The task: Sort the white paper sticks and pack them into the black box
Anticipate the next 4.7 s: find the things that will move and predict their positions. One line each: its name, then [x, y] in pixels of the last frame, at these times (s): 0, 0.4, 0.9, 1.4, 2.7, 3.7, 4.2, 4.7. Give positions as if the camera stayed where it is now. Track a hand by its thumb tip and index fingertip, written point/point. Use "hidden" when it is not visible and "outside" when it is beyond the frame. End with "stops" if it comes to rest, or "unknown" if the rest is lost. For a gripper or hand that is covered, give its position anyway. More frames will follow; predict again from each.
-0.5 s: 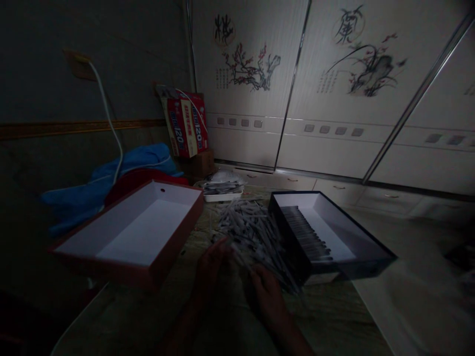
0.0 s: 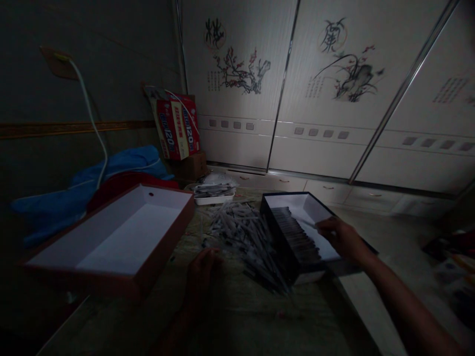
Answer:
translucent white pen-like stick: hidden hidden hidden hidden [242, 266] [237, 260] [262, 249] [227, 263]
left hand: [215, 250]/[219, 251] [215, 251]/[219, 253] [216, 252]/[219, 254] [207, 253]/[212, 255] [233, 275]/[237, 261] [213, 254]/[215, 256] [214, 256]/[214, 255] unknown
right hand: [319, 228]/[314, 227] [313, 241]/[311, 244] [309, 235]/[305, 238] [267, 277]/[263, 277] [253, 274]/[253, 276] [252, 273]/[249, 276] [253, 261]/[254, 264] [238, 268]/[238, 268]

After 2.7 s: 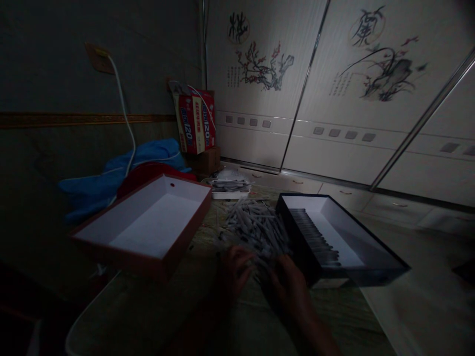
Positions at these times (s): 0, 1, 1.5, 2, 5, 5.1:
translucent white pen-like stick: [260, 261] [254, 255] [284, 247] [247, 256] [201, 276] [201, 276]
left hand: [251, 268]/[255, 256] [233, 246]/[234, 248] [234, 248]/[232, 247] unknown
right hand: [272, 271]/[271, 272] [270, 270]/[265, 272] [274, 257]/[274, 260] [259, 263]/[258, 262] [201, 259]/[195, 255] [193, 257]/[189, 251]

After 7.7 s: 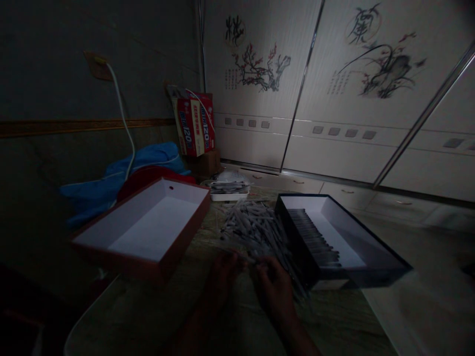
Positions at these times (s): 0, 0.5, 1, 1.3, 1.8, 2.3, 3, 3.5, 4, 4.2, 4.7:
translucent white pen-like stick: [241, 257] [241, 257] [243, 260] [242, 259] [243, 261] [243, 259] [243, 259] [242, 260] [245, 262] [245, 262] [256, 263]
left hand: [237, 255]/[238, 254] [238, 257]/[238, 255] [240, 256]/[241, 257] [238, 257]/[239, 256] [240, 257]/[241, 257] [240, 257]/[240, 257] [242, 257]/[241, 258] [241, 258]/[241, 258] [240, 256]/[240, 257] [240, 258]/[241, 257] [253, 270]/[253, 263]
right hand: [260, 267]/[258, 263] [260, 266]/[257, 266] [263, 266]/[260, 280] [260, 270]/[256, 278] [260, 270]/[257, 280] [261, 270]/[257, 277] [261, 271]/[257, 281] [262, 270]/[255, 277] unknown

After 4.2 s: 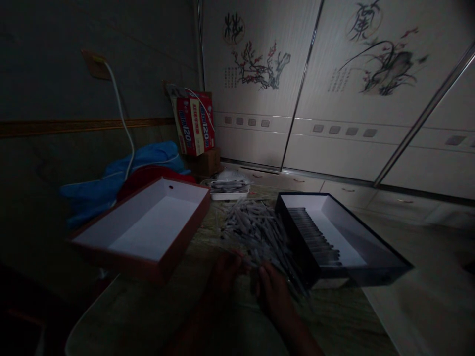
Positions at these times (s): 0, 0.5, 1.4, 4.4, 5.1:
translucent white pen-like stick: [245, 261] [256, 262] [255, 255] hidden hidden
left hand: [240, 257]/[241, 256] [253, 269]/[253, 263] [238, 246]/[239, 246] [225, 237]/[228, 240] [223, 240]/[228, 244]
right hand: [261, 269]/[257, 281] [263, 271]/[257, 259] [268, 268]/[263, 264] [332, 254]/[328, 257] [278, 284]/[272, 285]

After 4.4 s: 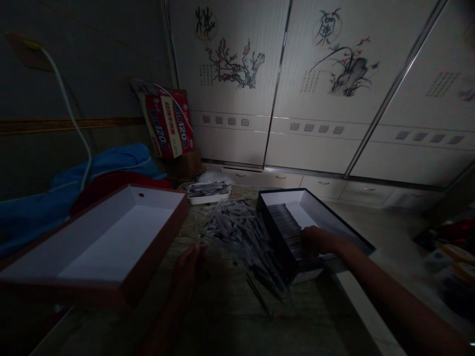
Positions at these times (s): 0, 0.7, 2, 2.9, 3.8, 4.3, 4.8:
translucent white pen-like stick: [258, 295] hidden [235, 264] [220, 261] [220, 263] [222, 255] [223, 256]
left hand: [201, 245]/[206, 248] [199, 250]/[205, 252] [222, 266]/[228, 258] unknown
right hand: [309, 248]/[306, 251] [257, 288]/[252, 289] [241, 271]/[241, 271] [236, 279]/[232, 281] [235, 279]/[231, 280] [246, 268]/[241, 262] [238, 272]/[232, 270]

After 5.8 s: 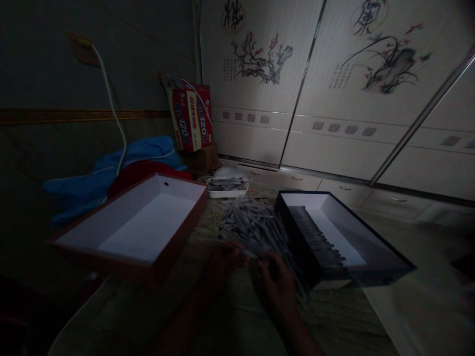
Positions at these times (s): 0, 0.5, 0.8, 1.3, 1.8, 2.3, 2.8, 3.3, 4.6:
right hand: [261, 264]/[260, 260] [262, 264]/[258, 268] [264, 264]/[261, 279] [263, 266]/[259, 277] [261, 266]/[258, 275] [261, 266]/[257, 271] [260, 266]/[257, 270] [261, 267]/[256, 271] [263, 266]/[258, 288]

